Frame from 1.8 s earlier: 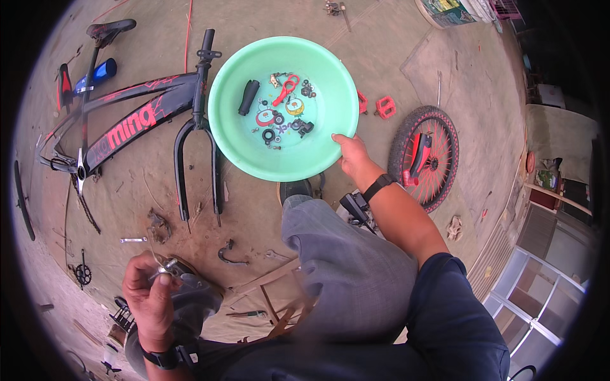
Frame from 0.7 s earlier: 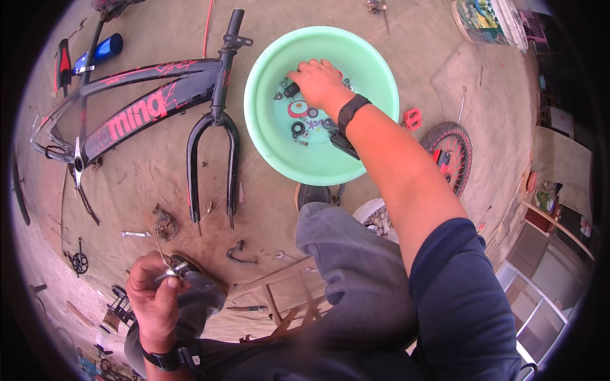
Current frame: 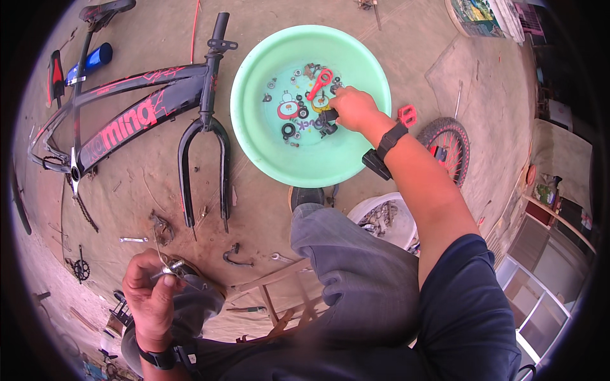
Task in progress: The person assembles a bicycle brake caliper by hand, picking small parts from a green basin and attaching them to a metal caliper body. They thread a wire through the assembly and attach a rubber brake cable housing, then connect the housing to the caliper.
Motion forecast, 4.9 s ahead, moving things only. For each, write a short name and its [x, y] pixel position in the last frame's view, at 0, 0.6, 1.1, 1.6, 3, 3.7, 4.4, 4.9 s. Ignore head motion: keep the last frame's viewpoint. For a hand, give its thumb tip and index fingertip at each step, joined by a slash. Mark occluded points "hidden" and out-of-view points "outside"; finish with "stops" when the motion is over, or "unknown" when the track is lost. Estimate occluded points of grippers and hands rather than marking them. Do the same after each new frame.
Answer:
red plastic lever piece: [320, 83] [320, 83] [318, 86] [299, 106] stops
right hand: [342, 119]/[335, 110] [333, 115]/[332, 103] [319, 107]/[318, 87] [311, 120]/[306, 103] [343, 115]/[339, 103] [342, 113]/[333, 103] [342, 110]/[331, 104] [330, 124]/[326, 115]

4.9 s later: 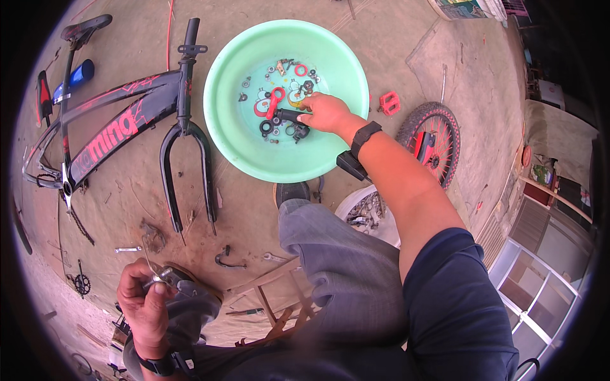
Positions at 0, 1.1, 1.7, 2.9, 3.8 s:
metal brake pivot bolt with wire spring: [158, 277] [158, 285] [173, 312] hidden outside
black rubber handlebar grip: [292, 115] [313, 94] stops
left hand: [158, 282]/[151, 274] [159, 292]/[154, 278] [175, 322]/[163, 301] unknown
right hand: [309, 118]/[305, 110] [362, 75]/[367, 63] [385, 196]/[390, 186] [495, 237]/[502, 204] [203, 337]/[183, 300]

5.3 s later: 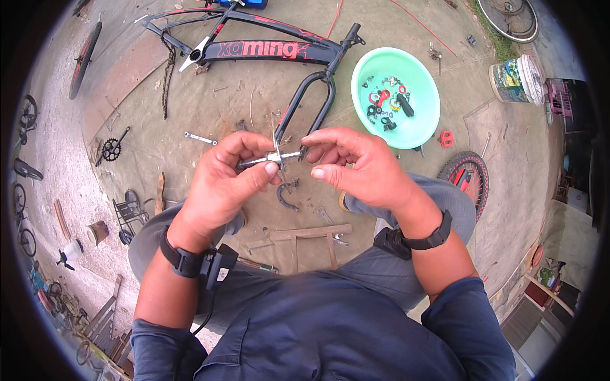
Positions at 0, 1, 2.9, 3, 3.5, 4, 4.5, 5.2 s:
metal brake pivot bolt with wire spring: [274, 157] [288, 162] [298, 164] [298, 164] [302, 169] stops
left hand: [273, 167]/[274, 148] [287, 173]/[288, 153] [293, 177]/[290, 160] [293, 177]/[290, 160] [295, 182]/[298, 161] [297, 184]/[301, 164] [292, 180]/[295, 162] [291, 185]/[290, 169]
right hand: [316, 173]/[306, 143] [314, 178]/[302, 150] [310, 172]/[301, 159] [310, 172]/[301, 158] [307, 172]/[297, 167] [311, 171]/[301, 167] [314, 167]/[304, 166] [314, 160]/[304, 173]

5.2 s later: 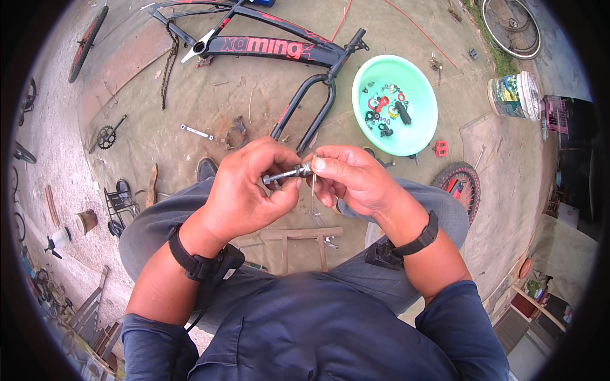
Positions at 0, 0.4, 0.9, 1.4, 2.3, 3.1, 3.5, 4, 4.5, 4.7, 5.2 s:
metal brake pivot bolt with wire spring: [303, 170] [301, 170] [300, 170] [299, 170] [301, 167] [298, 160] stops
left hand: [292, 184]/[292, 167] [291, 182]/[289, 167] [292, 183]/[287, 164] [290, 180]/[285, 163] [288, 179]/[280, 161] [276, 173]/[268, 151] [275, 172]/[265, 150] [274, 170]/[266, 145] [275, 169]/[269, 138] [276, 171]/[275, 145] [277, 173]/[277, 149]
right hand: [316, 159]/[304, 173] [312, 167]/[300, 170] [308, 175]/[296, 164] [308, 175]/[297, 163] [308, 172]/[297, 160] stops

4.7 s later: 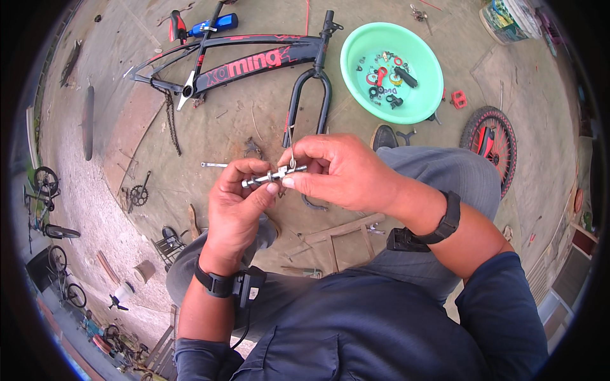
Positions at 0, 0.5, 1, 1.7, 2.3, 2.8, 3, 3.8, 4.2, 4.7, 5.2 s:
left hand: [272, 188]/[264, 166] [273, 191]/[266, 169] [279, 191]/[271, 173] [285, 193]/[277, 177] [288, 190]/[280, 176] [289, 187]/[282, 175] [289, 188]/[282, 174] [286, 188]/[281, 176] [289, 188]/[282, 175] [288, 187]/[275, 177] [288, 186]/[276, 177]

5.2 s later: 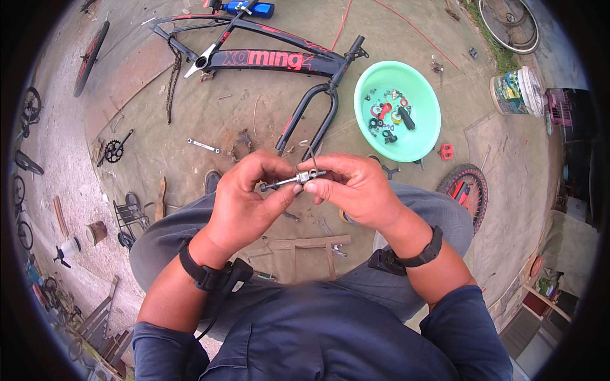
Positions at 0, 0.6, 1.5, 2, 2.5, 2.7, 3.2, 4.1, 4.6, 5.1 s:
right hand: [310, 186]/[299, 168] [311, 188]/[301, 167] [314, 191]/[299, 165] [313, 190]/[296, 165] [315, 192]/[299, 163] [317, 191]/[299, 163] [316, 191]/[300, 156] [313, 186]/[302, 152] stops

